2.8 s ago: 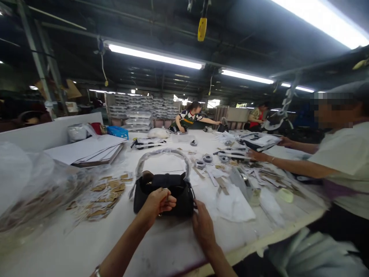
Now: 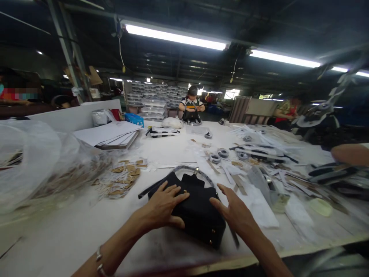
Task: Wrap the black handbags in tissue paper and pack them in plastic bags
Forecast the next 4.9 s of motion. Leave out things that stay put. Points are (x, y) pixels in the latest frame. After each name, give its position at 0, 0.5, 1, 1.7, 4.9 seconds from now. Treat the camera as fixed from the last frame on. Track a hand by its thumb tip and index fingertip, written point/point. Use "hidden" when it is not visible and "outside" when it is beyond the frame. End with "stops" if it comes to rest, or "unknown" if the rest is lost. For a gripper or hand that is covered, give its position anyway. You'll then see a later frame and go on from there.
black handbag: (192, 206) (189, 201) (187, 205) (186, 204) (183, 203)
left hand: (185, 226)/(190, 196) (176, 223)/(183, 200) (177, 222)/(185, 205) (171, 217)/(185, 207) (189, 228)/(198, 211)
right hand: (213, 200)/(217, 186) (208, 217)/(201, 208) (191, 201)/(186, 202) (194, 193)/(187, 194) (265, 217)/(256, 216)

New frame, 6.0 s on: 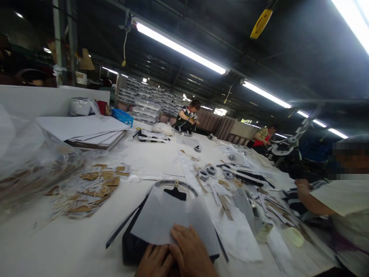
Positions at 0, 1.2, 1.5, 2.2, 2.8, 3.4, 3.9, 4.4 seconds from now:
black handbag: (170, 231) (173, 233) (174, 232) (174, 230) (175, 229) (169, 223) (163, 220) (171, 227)
white tissue paper sheet: (173, 221) (178, 221) (178, 220) (177, 221) (177, 219) (170, 215) (163, 215) (174, 218)
left hand: (176, 265)/(177, 252) (174, 259)/(176, 235) (167, 262)/(172, 241) (167, 265)/(172, 237) (165, 265)/(174, 244) (165, 251)/(177, 226) (174, 249)/(177, 232) (173, 263)/(172, 248)
right hand: (170, 247)/(169, 232) (174, 253)/(170, 232) (178, 246)/(175, 233) (171, 270)/(172, 234) (175, 271)/(170, 235) (179, 243)/(170, 234) (171, 208)/(171, 204) (174, 223)/(169, 220)

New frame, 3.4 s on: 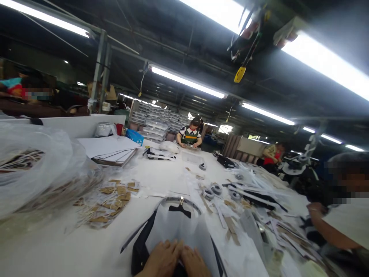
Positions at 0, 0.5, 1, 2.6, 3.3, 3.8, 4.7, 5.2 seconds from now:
black handbag: (175, 240) (169, 236) (176, 243) (174, 232) (177, 241) stops
white tissue paper sheet: (176, 232) (169, 230) (179, 233) (174, 232) (176, 240) stops
left hand: (170, 269)/(182, 245) (179, 267)/(182, 250) (177, 276)/(177, 263) (169, 226)/(173, 230) (171, 223)/(173, 227) (175, 221)/(175, 227) (172, 221)/(175, 224) (167, 220)/(174, 219)
right hand: (183, 262)/(175, 253) (176, 223)/(177, 219) (179, 240)/(175, 236) (175, 232)/(175, 232) (179, 228)/(179, 229) (182, 226)/(178, 223) (178, 227)/(181, 229) (185, 220)/(188, 229)

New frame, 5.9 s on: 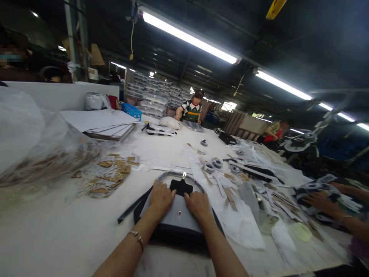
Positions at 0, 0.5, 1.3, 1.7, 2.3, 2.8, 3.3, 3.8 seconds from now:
black handbag: (178, 212) (179, 215) (176, 221) (178, 221) (178, 222) (178, 221) (179, 221) (180, 224)
white tissue paper sheet: (179, 210) (180, 211) (174, 220) (175, 220) (178, 217) (178, 217) (179, 217) (180, 220)
left hand: (175, 190)/(169, 192) (174, 191)/(171, 187) (164, 185)/(169, 183) (166, 188)/(171, 185) (173, 216)/(174, 221) (179, 234)/(178, 230) (178, 242)/(182, 225) (177, 243)/(181, 235)
right hand: (187, 193)/(191, 197) (190, 190)/(191, 182) (184, 213)/(180, 205) (181, 224)/(177, 220) (182, 224)/(177, 222) (182, 221)/(178, 227) (182, 223)/(178, 223) (181, 224)/(176, 226)

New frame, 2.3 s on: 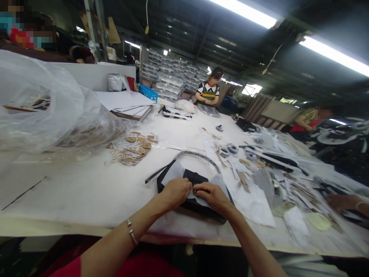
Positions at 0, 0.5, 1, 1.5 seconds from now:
left hand: (189, 186)/(190, 190) (194, 200)/(192, 197) (192, 205)/(197, 194) (192, 206)/(195, 201)

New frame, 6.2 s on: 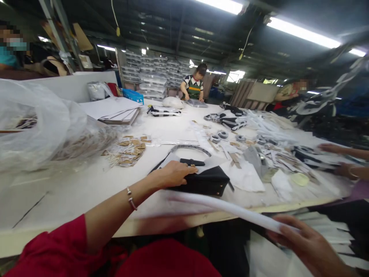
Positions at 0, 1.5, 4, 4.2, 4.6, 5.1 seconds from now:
black handbag: (195, 175) (188, 168) (192, 168) (192, 170) (189, 171) (190, 168)
large white foam sheet: (219, 208) (189, 182) (191, 185) stops
white foam strip: hidden hidden hidden (240, 147) (192, 172) (191, 172)
left hand: (185, 181)/(198, 170) (186, 183)/(194, 174) (192, 184)/(204, 177) (186, 183)/(197, 177) (191, 187)/(198, 179) (188, 183)/(192, 171)
right hand: (261, 214)/(260, 213) (204, 181)/(197, 174) unknown

